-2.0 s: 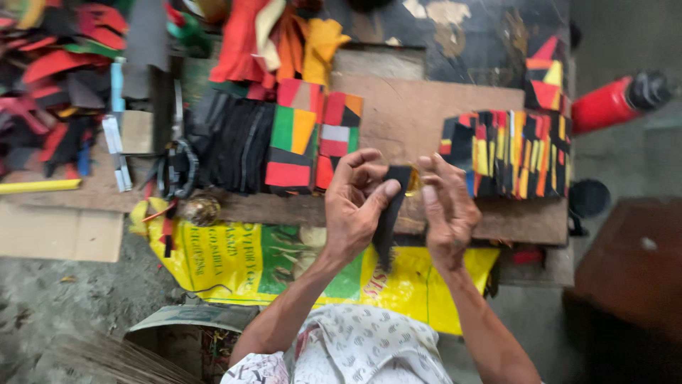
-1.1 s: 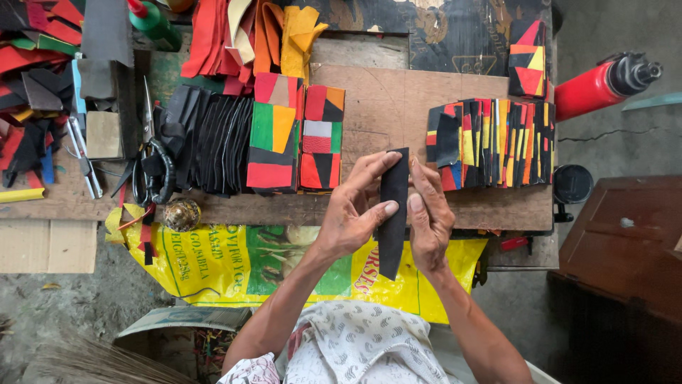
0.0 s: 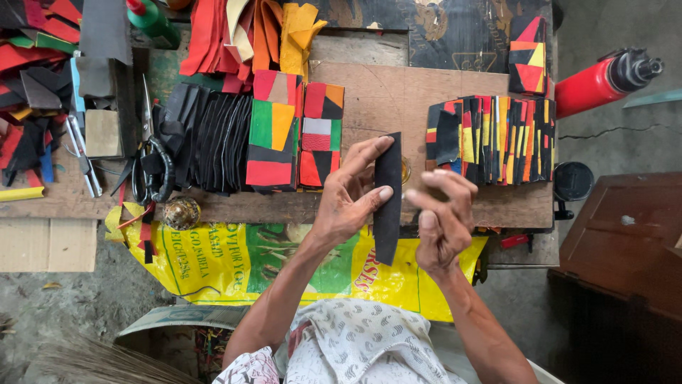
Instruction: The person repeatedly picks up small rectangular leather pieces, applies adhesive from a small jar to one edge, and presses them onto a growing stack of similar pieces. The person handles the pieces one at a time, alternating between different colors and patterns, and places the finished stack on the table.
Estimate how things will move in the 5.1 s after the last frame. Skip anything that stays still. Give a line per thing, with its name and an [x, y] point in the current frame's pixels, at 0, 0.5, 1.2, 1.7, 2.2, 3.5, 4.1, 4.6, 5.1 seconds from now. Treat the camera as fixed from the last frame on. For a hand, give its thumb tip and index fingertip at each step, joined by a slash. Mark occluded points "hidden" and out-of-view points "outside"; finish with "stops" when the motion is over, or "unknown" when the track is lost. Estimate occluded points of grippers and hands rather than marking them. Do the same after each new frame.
black leather strip: [388, 198] [384, 192] [372, 170] [391, 168] [384, 160] [378, 139] [367, 136] [371, 139] [366, 136]
left hand: [394, 193]/[389, 141] [388, 186]/[381, 135] [379, 186]/[376, 147] [395, 204]/[390, 143] [392, 198]/[383, 136] [393, 191]/[369, 115] [387, 183]/[358, 111] [392, 186]/[366, 113] [388, 179]/[357, 108]
right hand: [421, 210]/[412, 181] [408, 211]/[400, 180] [405, 189]/[403, 180] [405, 196]/[407, 148] [404, 195]/[399, 167] [416, 198]/[399, 181] [426, 203]/[409, 194] [402, 209]/[392, 167] [417, 212]/[400, 195]

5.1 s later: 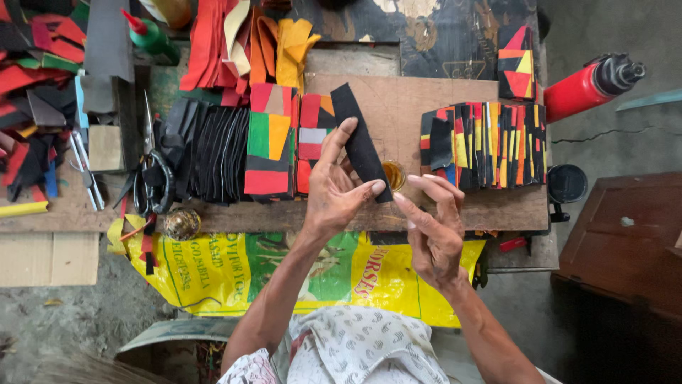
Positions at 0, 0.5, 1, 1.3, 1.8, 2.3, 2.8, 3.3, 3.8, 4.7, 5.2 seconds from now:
black leather strip: [360, 144] [443, 180] [532, 84] [577, 21] [563, 42] [558, 45] [558, 52] [516, 49] stops
multicolored patchwork leather piece: [270, 139] [270, 139] [270, 139] [270, 139] [270, 139] [270, 139] [270, 139] [270, 139] [270, 139] [270, 139] [261, 124]
left hand: [384, 186]/[353, 119] [400, 208]/[407, 163] [466, 125]/[470, 80] [526, 70]/[534, 17] [527, 87]/[529, 46] [519, 73]/[526, 49] [516, 81]/[525, 62] [513, 93]/[524, 66] [345, 5]/outside [249, 177]/[255, 157] [240, 178]/[250, 158]
right hand: [414, 217]/[396, 201] [448, 181]/[454, 141] [537, 149]/[575, 111] [578, 131]/[625, 93] [553, 114]/[584, 73] [537, 119]/[572, 74] [535, 112]/[580, 76] [567, 113]/[598, 82] [392, 190]/[387, 175] [408, 193]/[386, 175] [408, 181]/[388, 175]

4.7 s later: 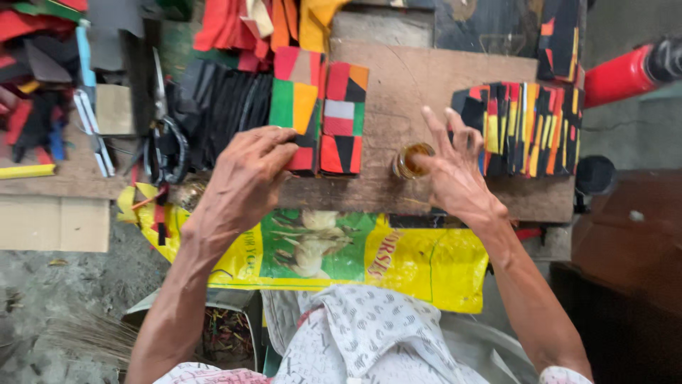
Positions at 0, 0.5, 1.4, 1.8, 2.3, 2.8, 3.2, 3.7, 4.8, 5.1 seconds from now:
multicolored patchwork leather piece: [295, 107] [294, 111] [268, 128] [399, 194] [402, 197] [404, 195] [395, 184] [391, 178] [386, 150] [387, 149]
left hand: [285, 169]/[292, 149] [276, 169]/[288, 149] [257, 114]/[221, 82] [411, 200]/[401, 148] [421, 204]/[412, 145] [422, 201]/[414, 143] [413, 186]/[398, 129] [410, 180]/[390, 125] [405, 187]/[396, 137] [408, 187]/[396, 134]
right hand: [440, 190]/[419, 170] [443, 178]/[423, 172] [447, 172]/[427, 172] [435, 179]/[449, 136] [442, 183]/[448, 143] [442, 179]/[448, 137] [431, 202]/[424, 172] [427, 211]/[423, 189] [430, 192]/[428, 167] [421, 201]/[417, 169]

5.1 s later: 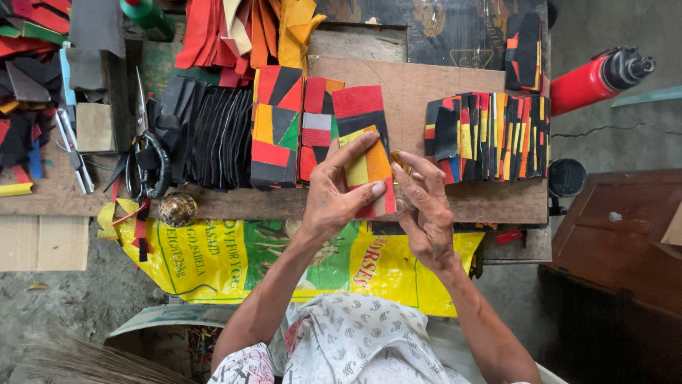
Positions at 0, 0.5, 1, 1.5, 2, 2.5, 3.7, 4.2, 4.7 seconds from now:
multicolored patchwork leather piece: [364, 151] [362, 150] [354, 145] [387, 186] [384, 173] [407, 114] [547, 38] [538, 51] [513, 33]
left hand: [385, 187]/[372, 135] [384, 185]/[369, 133] [376, 177]/[360, 129] [389, 200]/[390, 154] [383, 184]/[379, 141] [393, 112]/[408, 118] [525, 56]/[527, 33] [518, 69]/[518, 43] unknown
right hand: [397, 200]/[392, 169] [403, 202]/[392, 177] [414, 206]/[396, 199] [405, 191]/[427, 131] [426, 205]/[411, 194] [506, 174]/[526, 144] [562, 125]/[590, 98] [557, 133]/[579, 109] [430, 171]/[412, 160]

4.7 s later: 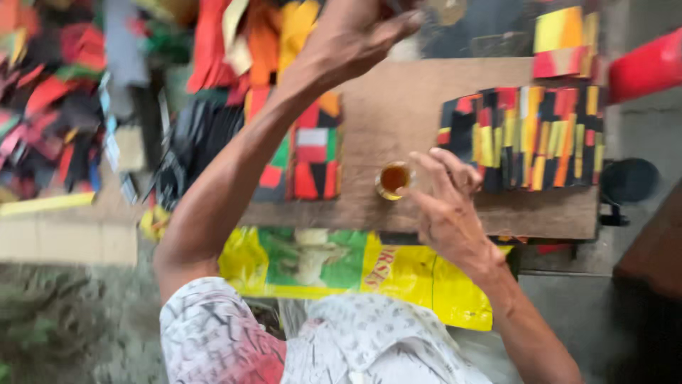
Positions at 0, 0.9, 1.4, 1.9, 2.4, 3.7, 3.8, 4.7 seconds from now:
black leather strip: hidden hidden hidden [155, 171] [259, 219] [355, 261] [354, 255] [350, 239]
right hand: [426, 207]/[406, 196] [395, 208]/[375, 200] [396, 207]/[375, 200] [395, 211]/[372, 204] [393, 214]/[376, 191] [381, 227]/[380, 195] [381, 233]/[376, 203] [363, 264]/[361, 230]

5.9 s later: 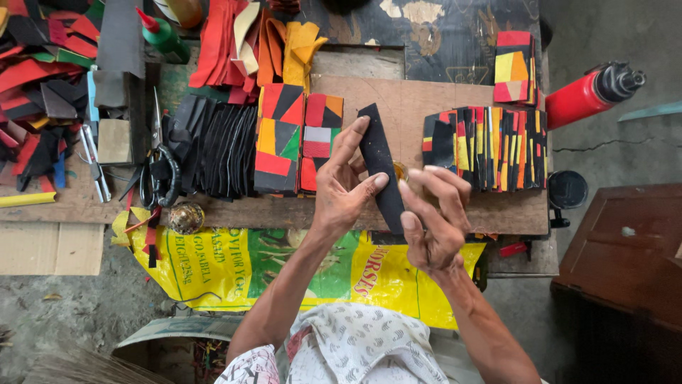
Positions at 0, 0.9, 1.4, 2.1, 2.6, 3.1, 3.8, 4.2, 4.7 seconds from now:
black leather strip: [382, 169] [376, 155] [366, 147] [361, 146] [381, 193] [394, 192] [531, 34] [521, 73] [523, 70]
left hand: [386, 177]/[363, 118] [385, 172]/[353, 104] [375, 161]/[338, 98] [371, 159]/[333, 99] [380, 187]/[381, 143] [397, 184]/[398, 142] [531, 25]/outside [523, 59]/[524, 42] [523, 57]/[528, 41]
right hand: [409, 212]/[405, 189] [406, 209]/[402, 180] [397, 212]/[399, 185] [394, 209]/[401, 189] [422, 187]/[422, 154] [451, 188]/[451, 173] [575, 113]/[621, 80] [549, 105]/[591, 67] [533, 106]/[572, 63]

